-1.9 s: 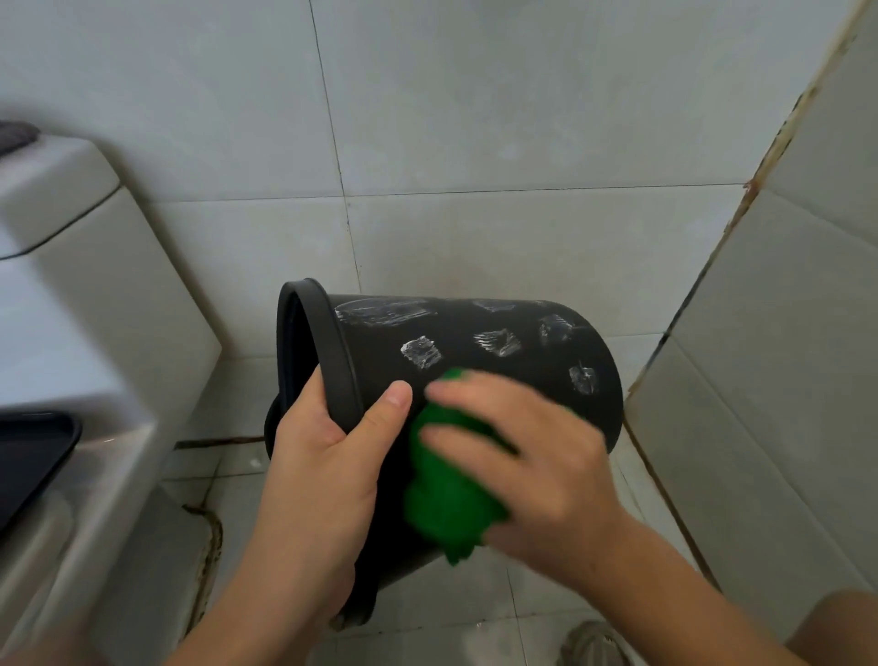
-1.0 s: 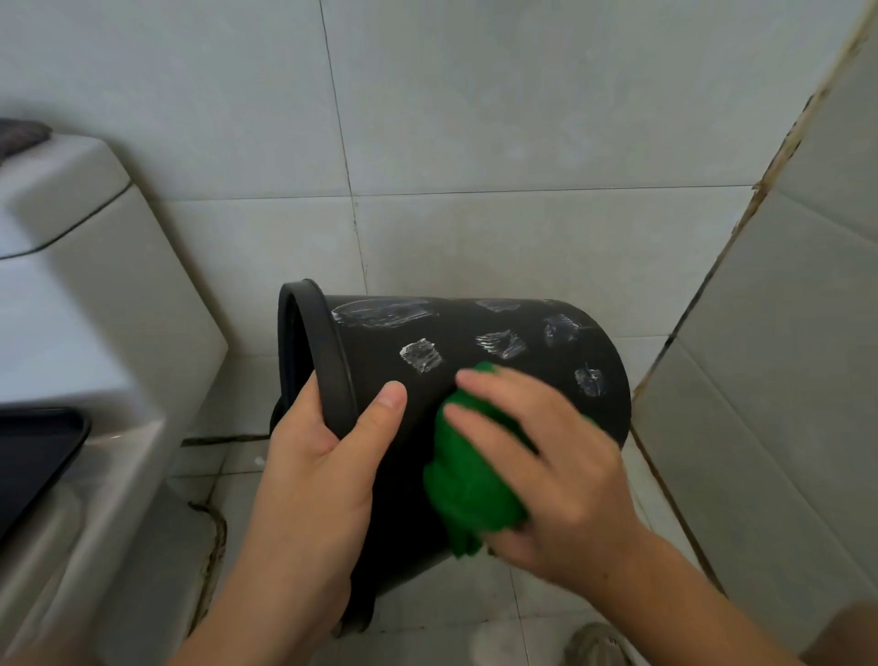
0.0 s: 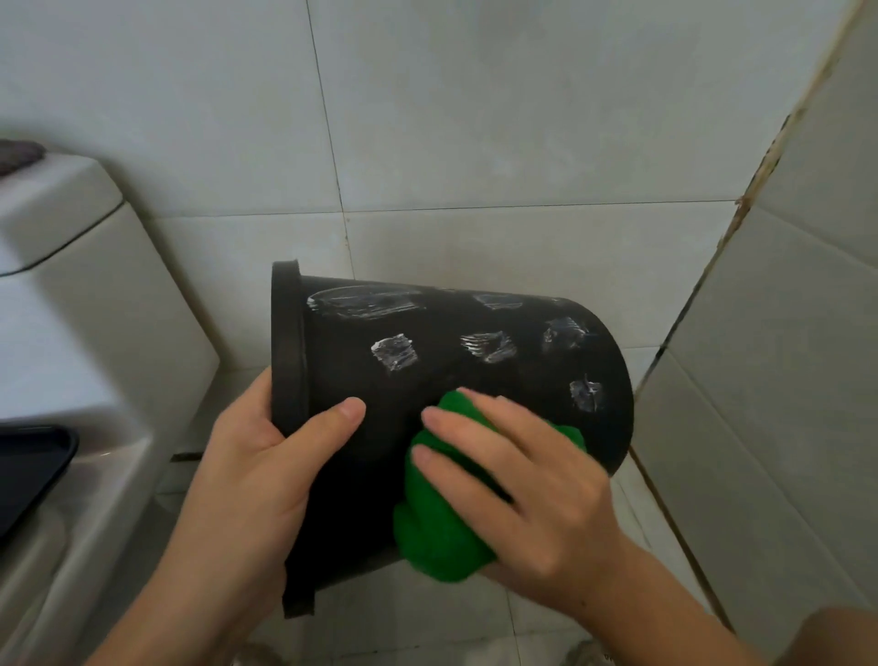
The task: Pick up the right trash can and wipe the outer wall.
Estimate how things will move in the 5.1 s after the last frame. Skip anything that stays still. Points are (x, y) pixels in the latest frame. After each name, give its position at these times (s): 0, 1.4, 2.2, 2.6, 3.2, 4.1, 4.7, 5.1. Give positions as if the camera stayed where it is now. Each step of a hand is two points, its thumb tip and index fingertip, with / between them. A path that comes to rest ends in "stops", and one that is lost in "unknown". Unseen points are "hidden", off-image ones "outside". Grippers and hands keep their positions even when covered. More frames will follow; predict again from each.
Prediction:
black trash can with white smears: (439, 419) (414, 376) (423, 378) (426, 382) (423, 374) (426, 398) (422, 399) (434, 411)
green cloth: (456, 494) (571, 378) (522, 447) (499, 451) (521, 406) (524, 401) (463, 424) (482, 425)
left hand: (387, 428)/(379, 369) (341, 411)/(356, 338) (344, 427)/(353, 351) (370, 443)/(374, 364) (416, 461)/(418, 396) (410, 480)/(430, 395) (425, 486)/(438, 383) (430, 494)/(440, 398)
right hand: (437, 475)/(424, 431) (548, 364)/(577, 315) (513, 439)/(522, 376) (492, 438)/(494, 382) (489, 390)/(504, 336) (485, 376)/(498, 337) (434, 408)/(439, 355) (448, 402)/(458, 354)

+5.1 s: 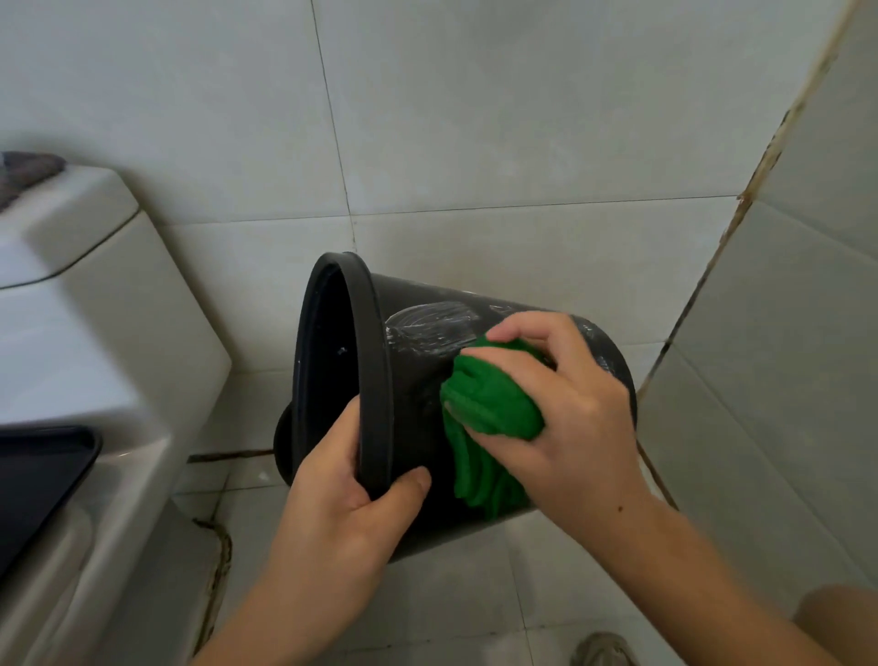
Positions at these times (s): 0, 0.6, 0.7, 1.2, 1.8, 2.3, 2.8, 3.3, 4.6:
black trash can with white smears: (446, 402) (443, 399) (448, 403) (457, 396) (428, 363) (431, 337) (412, 369) (428, 366) (430, 384)
green cloth: (491, 416) (465, 441) (477, 427) (466, 455) (609, 409) (624, 408) (587, 436) (585, 445) (582, 360)
left hand: (444, 482)/(451, 390) (448, 472)/(466, 391) (446, 471)/(472, 399) (452, 485)/(459, 386) (378, 456)/(366, 371) (400, 446)/(386, 317) (348, 446)/(357, 338) (342, 466)/(384, 394) (356, 515)/(380, 436)
right hand: (459, 395)/(466, 350) (433, 431)/(435, 388) (448, 408)/(451, 368) (433, 443)/(445, 399) (560, 369)/(595, 355) (594, 360)/(609, 358) (556, 385)/(576, 379) (572, 402)/(588, 386) (549, 377)/(570, 315)

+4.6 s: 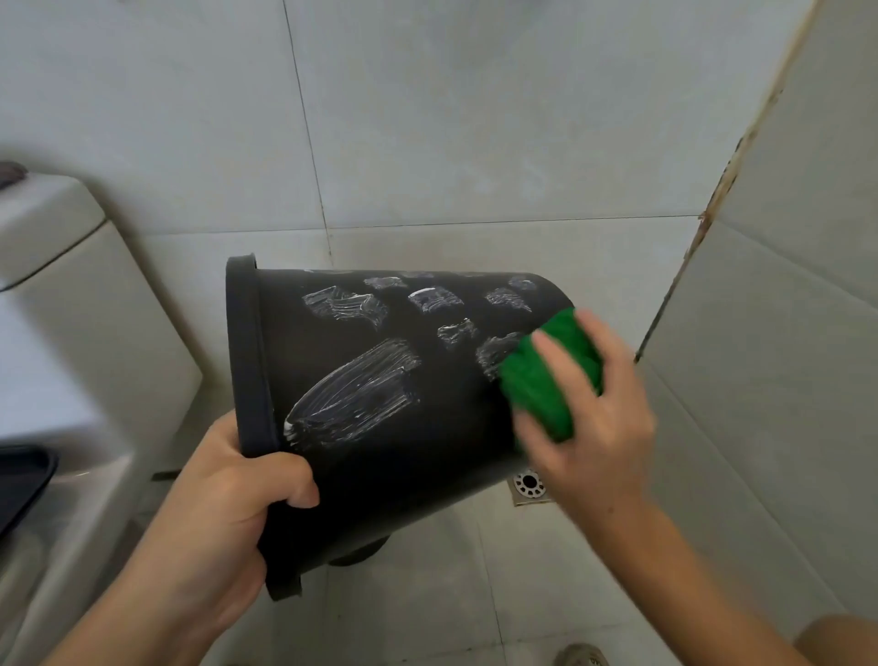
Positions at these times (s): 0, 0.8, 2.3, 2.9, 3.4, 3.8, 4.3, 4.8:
black trash can with white smears: (398, 401) (373, 390) (383, 404) (402, 408) (393, 400) (382, 403) (393, 403) (389, 402)
green cloth: (549, 375) (525, 418) (558, 357) (516, 407) (566, 357) (581, 353) (537, 360) (513, 399)
left hand: (320, 535)/(347, 453) (292, 507)/(350, 452) (328, 532)/(354, 469) (327, 548)/(348, 459) (334, 559)/(351, 463) (313, 522)/(338, 467) (331, 566)/(351, 467) (337, 563)/(361, 467)
right hand: (518, 392)/(537, 331) (500, 416)/(515, 376) (536, 345)/(548, 301) (489, 415)/(492, 344) (548, 343)/(559, 294) (563, 337)/(570, 299) (515, 357)/(527, 302) (491, 405)/(502, 340)

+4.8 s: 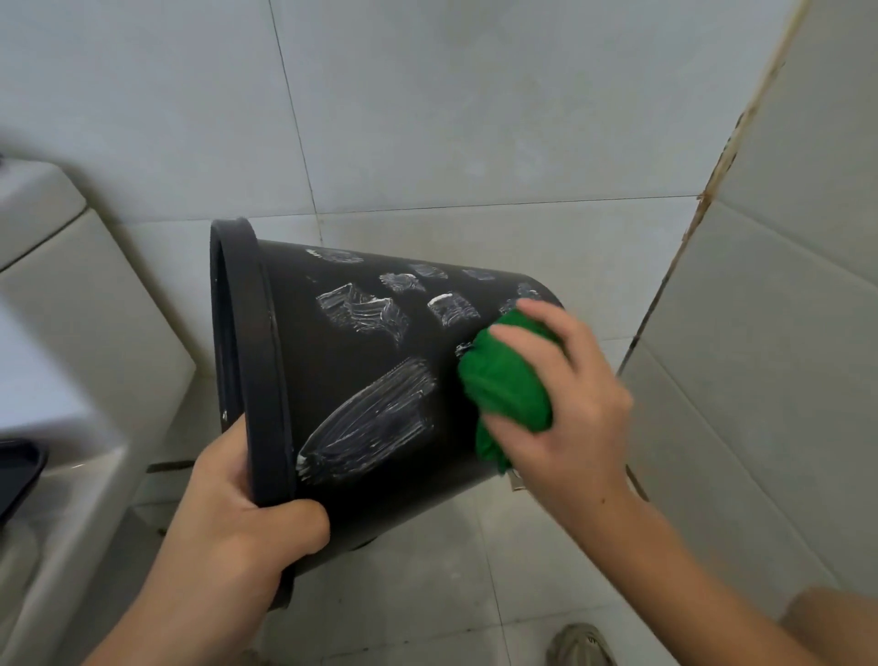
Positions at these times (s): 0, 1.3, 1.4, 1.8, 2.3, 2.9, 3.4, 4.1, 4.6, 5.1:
black trash can with white smears: (377, 389) (371, 408) (368, 411) (362, 424) (374, 444) (376, 456) (356, 446) (347, 429) (357, 429) (379, 427)
green cloth: (506, 384) (468, 380) (468, 375) (435, 398) (413, 456) (418, 412) (411, 396) (397, 429) (424, 418) (431, 435)
left hand: (324, 553)/(349, 456) (368, 516)/(412, 418) (372, 521)/(418, 424) (381, 530)/(416, 418) (366, 532)/(424, 436) (383, 542)/(433, 449) (370, 527)/(421, 420) (362, 515)/(401, 417) (353, 524)/(399, 412) (378, 527)/(429, 421)
right hand: (484, 391)/(495, 324) (448, 361)/(445, 323) (445, 360)/(448, 322) (410, 390)/(411, 349) (381, 464)/(372, 433) (399, 397)/(397, 382) (389, 403)/(388, 389) (358, 450)/(369, 445) (401, 422)/(406, 406) (396, 433)/(400, 411)

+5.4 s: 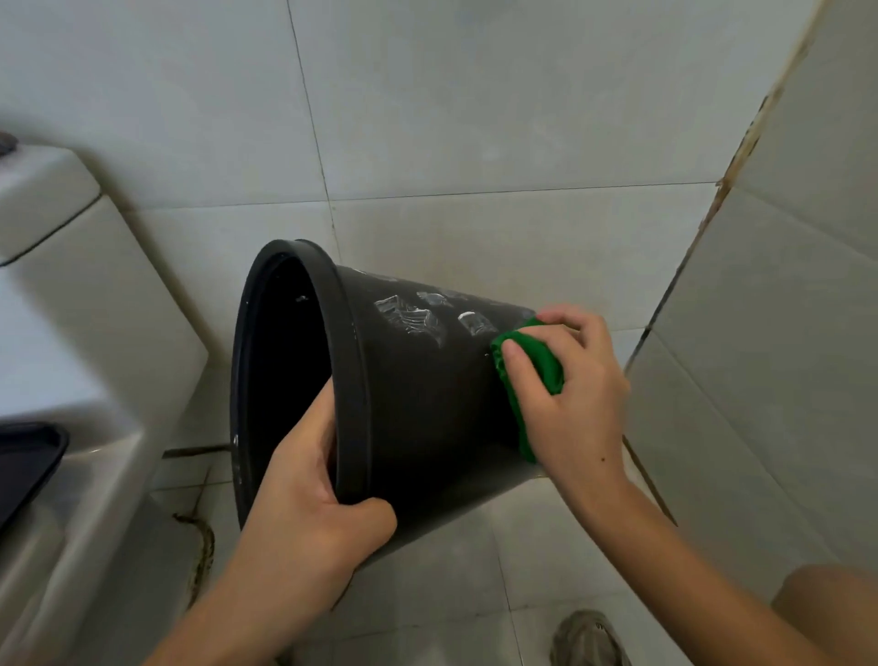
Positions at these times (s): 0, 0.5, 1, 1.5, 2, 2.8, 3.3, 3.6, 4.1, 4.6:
black trash can with white smears: (395, 401) (407, 403) (396, 372) (382, 268) (365, 326) (385, 385) (395, 378) (381, 368) stops
green cloth: (527, 378) (534, 379) (615, 370) (630, 369) (589, 400) (578, 342) (578, 336) (572, 347) (570, 348) (524, 390)
left hand: (394, 519)/(448, 382) (404, 518)/(461, 403) (349, 518)/(385, 364) (321, 404)/(317, 319) (277, 426)/(307, 333) (312, 464)/(359, 369) (313, 503)/(359, 388) (295, 486)/(341, 384) (312, 496)/(357, 389) (314, 501)/(365, 393)
right hand: (507, 340)/(508, 336) (486, 385)/(527, 321) (579, 342)/(587, 310) (610, 340)/(598, 299) (563, 368)/(558, 338) (550, 317)/(580, 277) (546, 299)/(568, 266) (536, 320)/(557, 286) (538, 320)/(558, 292) (481, 378)/(505, 339)

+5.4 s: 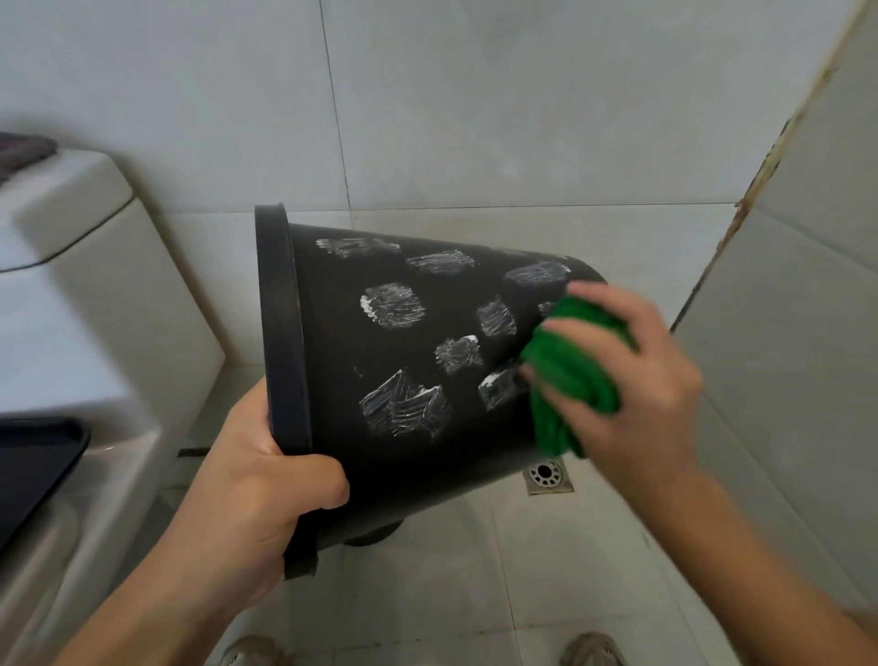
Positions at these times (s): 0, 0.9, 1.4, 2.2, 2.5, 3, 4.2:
black trash can with white smears: (425, 371) (435, 379) (445, 398) (436, 399) (446, 403) (436, 400) (439, 413)
green cloth: (573, 371) (591, 366) (525, 416) (535, 394) (526, 414) (517, 446) (495, 417)
left hand: (361, 534)/(398, 415) (378, 539)/(418, 418) (385, 526)/(419, 401) (379, 511)/(427, 407) (380, 530)/(418, 414) (377, 537)/(414, 405) (417, 517)/(471, 427)
right hand: (531, 356)/(550, 319) (548, 337)/(571, 315) (501, 412)/(502, 361) (508, 362)/(508, 342) (499, 388)/(501, 367) (490, 411)/(493, 392) (467, 375)/(483, 367)

